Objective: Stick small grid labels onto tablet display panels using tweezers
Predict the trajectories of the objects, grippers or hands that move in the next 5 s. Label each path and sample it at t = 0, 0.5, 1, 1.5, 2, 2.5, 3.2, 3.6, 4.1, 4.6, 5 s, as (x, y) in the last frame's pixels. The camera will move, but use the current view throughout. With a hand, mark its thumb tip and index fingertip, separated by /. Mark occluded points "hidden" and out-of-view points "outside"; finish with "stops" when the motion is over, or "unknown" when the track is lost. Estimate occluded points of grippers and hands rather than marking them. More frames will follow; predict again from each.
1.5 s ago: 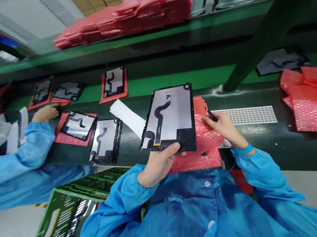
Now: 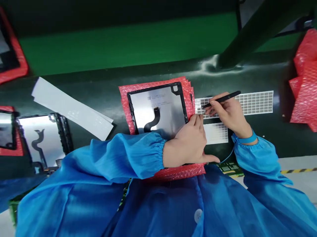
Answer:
black tweezers: (222, 99) (220, 101) (227, 95) (206, 96) (206, 97) (206, 96) (240, 107) (234, 124) (233, 124) (233, 120) (191, 108)
left hand: (232, 157)/(215, 135) (227, 156)/(216, 137) (215, 160)/(207, 142) (182, 136)/(187, 124) (186, 137)/(188, 121) (185, 137)/(188, 119) (184, 136)/(184, 116) (183, 132)/(184, 113) (180, 145)/(183, 135) (177, 160)/(178, 136) (166, 160)/(176, 136)
right hand: (209, 102)/(210, 103) (208, 104)/(208, 104) (220, 94)/(217, 99) (197, 96)/(198, 101) (197, 98)/(197, 103) (196, 98)/(196, 103) (227, 107)/(226, 109) (223, 125)/(222, 126) (222, 124)/(222, 126) (225, 120)/(226, 126) (179, 110)/(186, 115)

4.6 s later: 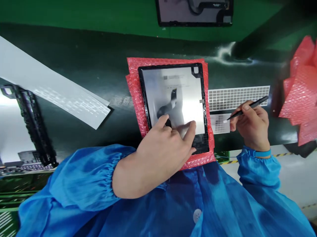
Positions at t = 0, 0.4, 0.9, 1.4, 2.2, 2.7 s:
black tweezers: (248, 108) (231, 86) (167, 84) (166, 84) (167, 80) (217, 96)
left hand: (189, 147)/(191, 123) (175, 148)/(188, 122) (182, 149)/(187, 124) (171, 138)/(182, 125) (172, 137)/(178, 126) (152, 121)/(138, 127)
right hand: (241, 107)/(238, 114) (211, 90)/(216, 97) (154, 86)/(159, 92) (154, 86)/(157, 92) (152, 83)/(159, 90) (208, 91)/(208, 97)

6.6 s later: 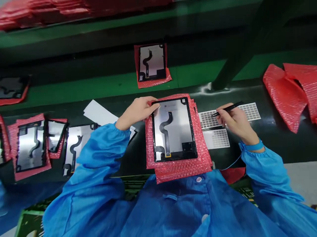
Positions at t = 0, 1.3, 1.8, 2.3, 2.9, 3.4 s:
black tweezers: (228, 109) (219, 107) (203, 101) stops
right hand: (220, 110)/(217, 113) (212, 106)/(213, 112) (196, 101)/(197, 107) stops

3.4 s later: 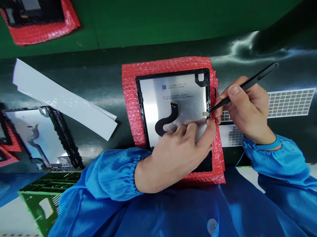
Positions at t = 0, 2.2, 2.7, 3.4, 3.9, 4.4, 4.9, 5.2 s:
black tweezers: (244, 87) (262, 124) (265, 123) (263, 129) (262, 129) (281, 131) (267, 128) (261, 127)
right hand: (230, 88)/(225, 98) (247, 125)/(245, 128) (252, 123)/(250, 125) (249, 128)/(245, 130) (249, 128)/(246, 130) (270, 128)/(265, 133) (254, 125)/(252, 128) (246, 127)/(246, 129)

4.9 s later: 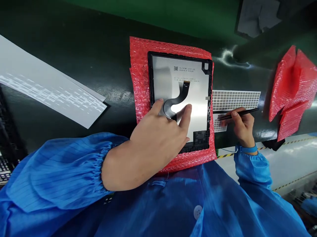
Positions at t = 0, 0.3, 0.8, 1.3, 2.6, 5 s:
black tweezers: (239, 114) (235, 114) (258, 95) (183, 63) (181, 68) (276, 136)
red bubble-wrap bag: (290, 80) (290, 80) (290, 80) hidden hidden (235, 100)
left hand: (184, 134)/(188, 107) (182, 134)/(187, 105) (178, 131)/(187, 108) (174, 133)/(182, 110) (173, 127)/(178, 115) unknown
right hand: (232, 112)/(229, 116) (226, 115)/(225, 117) (244, 94)/(239, 103) (161, 67)/(168, 79) (161, 75)/(165, 82) (263, 133)/(256, 119)

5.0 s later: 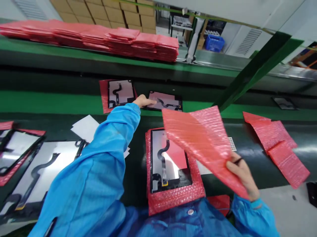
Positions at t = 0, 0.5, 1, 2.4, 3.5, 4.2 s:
black tweezers: (238, 161) (209, 154) (209, 149) (208, 140) (208, 142) (201, 136)
tablet display panel with flex cable: hidden (149, 88) (146, 95) (170, 157) stops
red bubble-wrap bag: (204, 142) (183, 148) (187, 135) (165, 158) stops
right hand: (226, 160)/(222, 151) (198, 156)/(198, 157) (200, 147)/(203, 152) (201, 142)/(201, 145) (200, 142)/(202, 146) (194, 135)/(196, 141)

